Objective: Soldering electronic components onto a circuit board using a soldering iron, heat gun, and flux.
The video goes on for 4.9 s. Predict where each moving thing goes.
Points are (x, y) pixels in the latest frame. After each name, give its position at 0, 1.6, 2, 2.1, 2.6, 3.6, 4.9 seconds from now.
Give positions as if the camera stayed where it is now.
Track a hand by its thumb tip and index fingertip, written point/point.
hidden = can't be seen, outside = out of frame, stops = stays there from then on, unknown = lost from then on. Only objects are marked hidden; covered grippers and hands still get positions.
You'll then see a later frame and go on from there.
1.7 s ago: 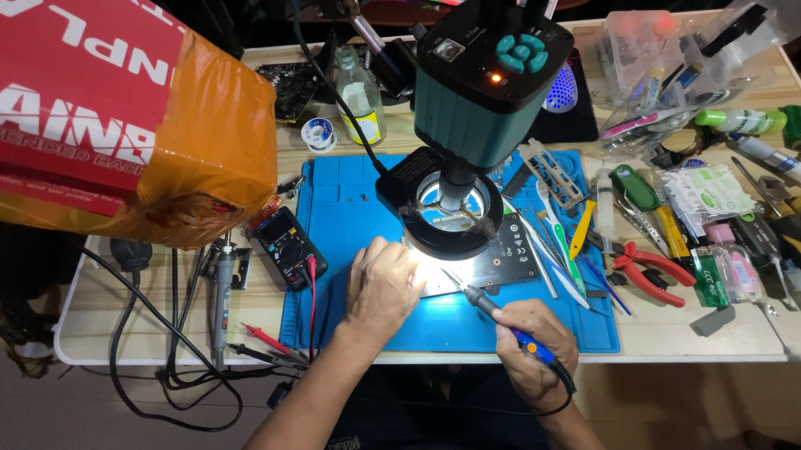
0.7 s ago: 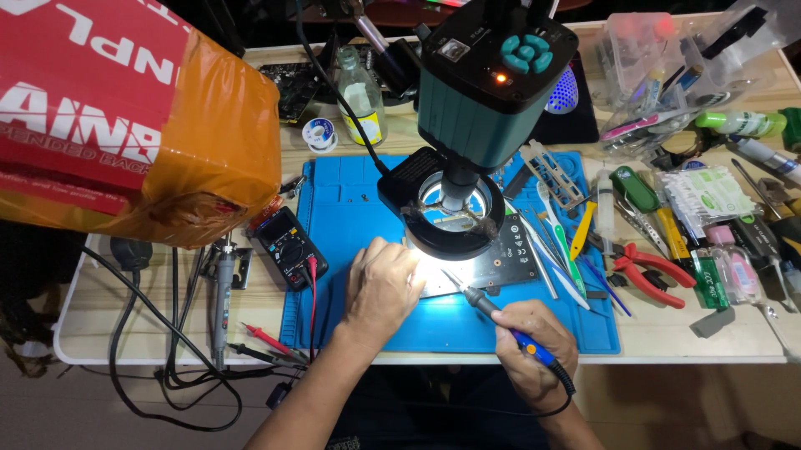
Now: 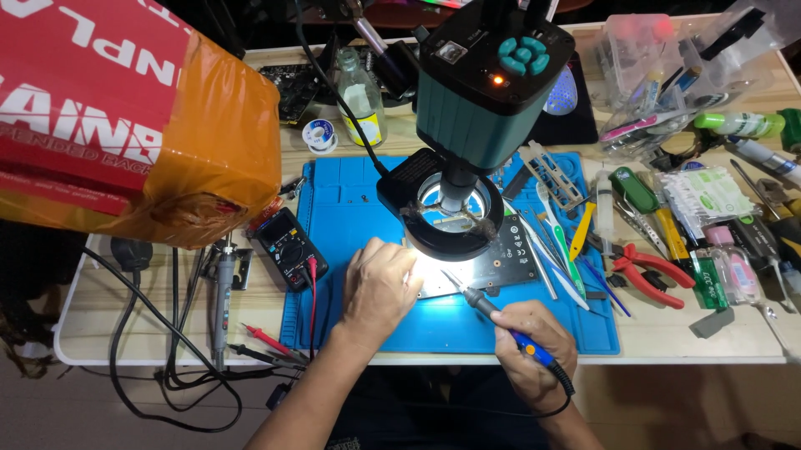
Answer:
blue-handled soldering iron: (516, 335) (523, 329) (527, 327) (527, 334) (517, 337) (425, 444) outside
black hot air gun: (130, 250) (130, 250) (130, 250) (130, 250) (107, 216) hidden hidden
left hand: (410, 269)/(406, 274) (373, 236)/(354, 215) (42, 285)/(33, 282) (119, 248)/(105, 251) (141, 226)/(128, 232) unknown
right hand: (499, 327)/(491, 320) (520, 329)/(518, 320) (521, 331)/(524, 318) (518, 334)/(520, 318) (509, 333)/(505, 324) outside outside

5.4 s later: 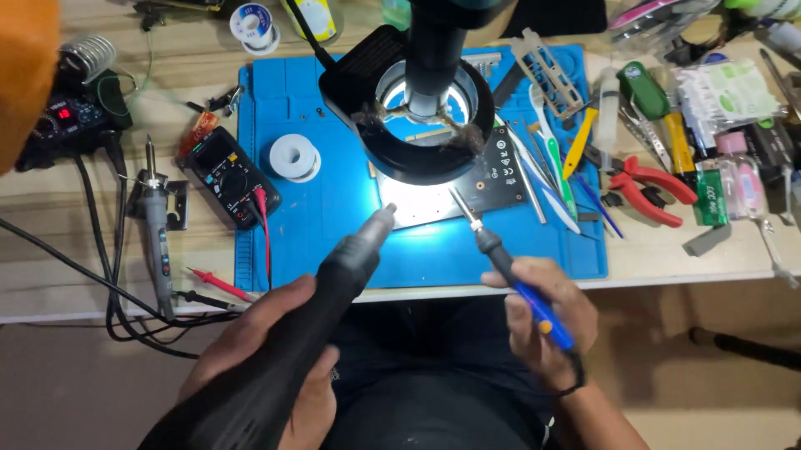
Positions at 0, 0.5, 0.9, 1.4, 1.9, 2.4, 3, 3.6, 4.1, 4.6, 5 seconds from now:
blue-handled soldering iron: (519, 286) (506, 249) (506, 252) (498, 255) (493, 251) stops
black hot air gun: (285, 354) (295, 259) (290, 235) (298, 260) (303, 258) (312, 265) stops
left hand: (334, 349)/(299, 280) (368, 269)/(324, 222) (322, 270)/(307, 224) (372, 253)/(343, 206) (376, 249)/(347, 206) (380, 252)/(352, 207) (382, 251)/(351, 211) (383, 251)/(354, 211) (382, 251)/(355, 211) (387, 252)/(358, 218) (386, 252)/(359, 218)
right hand: (511, 299)/(518, 270) (491, 240)/(491, 227) (495, 245)/(498, 232) (490, 249)/(491, 233) (483, 246)/(485, 235) (480, 248)/(484, 236) (481, 249)/(484, 238) (481, 249)/(483, 240) (480, 253)/(482, 241) stops

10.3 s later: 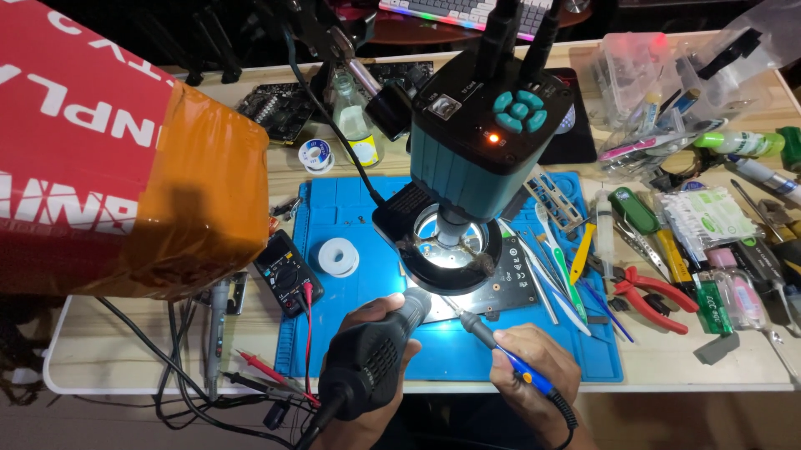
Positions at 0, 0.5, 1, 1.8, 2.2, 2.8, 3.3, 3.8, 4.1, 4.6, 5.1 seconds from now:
black hot air gun: (370, 354) (372, 353) (371, 353) (344, 373) (288, 400) (113, 396) outside (46, 269) (72, 261) (103, 260) (122, 263)
left hand: (416, 345)/(390, 310) (416, 347)/(391, 309) (418, 344)/(392, 308) (399, 351)/(373, 314) (296, 413)/(299, 354) unknown

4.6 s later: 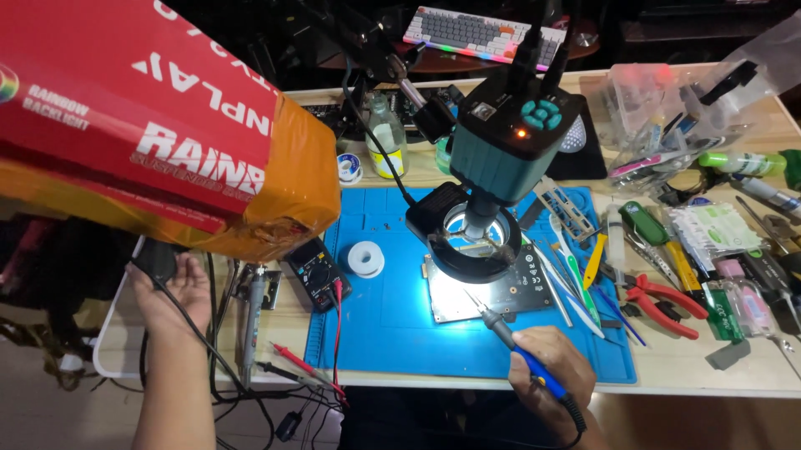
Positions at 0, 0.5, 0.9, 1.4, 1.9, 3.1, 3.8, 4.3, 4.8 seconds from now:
blue-handled soldering iron: (521, 354) (523, 356) (525, 353) (530, 352) (547, 343) (536, 319) (530, 319) (533, 313) (520, 300)
black hot air gun: (155, 257) (170, 261) (174, 255) (173, 268) stops
black circuit board: (488, 284) (488, 284) (488, 284) (488, 284) (482, 290) (458, 290) (461, 291) (456, 291) (454, 290)
left hand: (127, 265)/(170, 256) (143, 270)/(145, 268) (184, 268)/(155, 244) (151, 344)/(135, 333) (453, 350)/(444, 260) (461, 336)/(413, 278) (455, 343)/(419, 291) (424, 327)/(418, 302) (421, 326)/(416, 305)
right hand: (514, 353)/(515, 342) (513, 355)/(514, 343) (516, 350)/(517, 339) (517, 344)/(518, 330) (528, 340)/(529, 313) (518, 320)/(515, 301) (503, 319)/(514, 298) (510, 318)/(516, 297) (503, 301)/(500, 280)

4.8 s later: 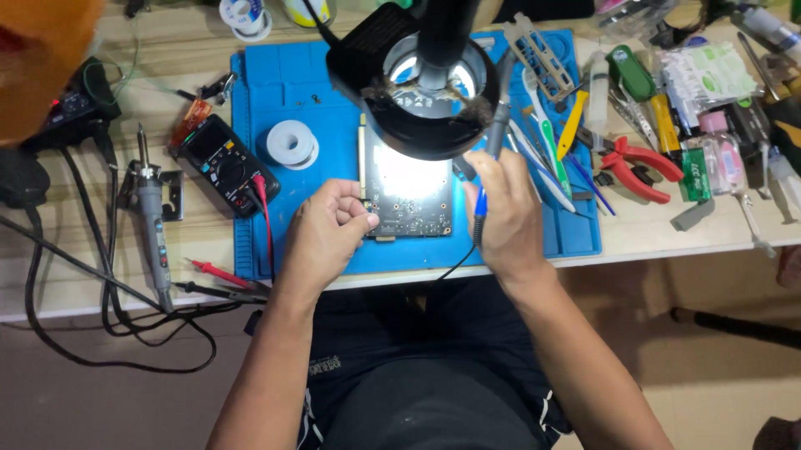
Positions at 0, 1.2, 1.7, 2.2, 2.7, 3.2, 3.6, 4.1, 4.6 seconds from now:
blue-handled soldering iron: (488, 175) (463, 174) (456, 178) (470, 185) (465, 208) (466, 207) (465, 208) (465, 209) (470, 168)
black circuit board: (408, 170) (400, 159) (398, 145) (408, 157) (405, 157) (407, 155) (408, 157) (409, 160) (401, 152)
left hand: (372, 217)/(364, 193) (378, 218)/(342, 167) (388, 218)/(355, 165) (389, 212)/(364, 176) (386, 211)/(355, 166) (387, 209)/(352, 161) (388, 210)/(352, 160) (383, 210)/(348, 160) (389, 213)/(352, 161)
right hand: (467, 178)/(465, 152) (446, 153)/(436, 142) (456, 136)/(440, 136) (453, 164)/(448, 150) (441, 200)/(448, 186) (443, 199)/(447, 182) (446, 201)/(446, 182) (443, 198)/(447, 181) (450, 156)/(450, 131)

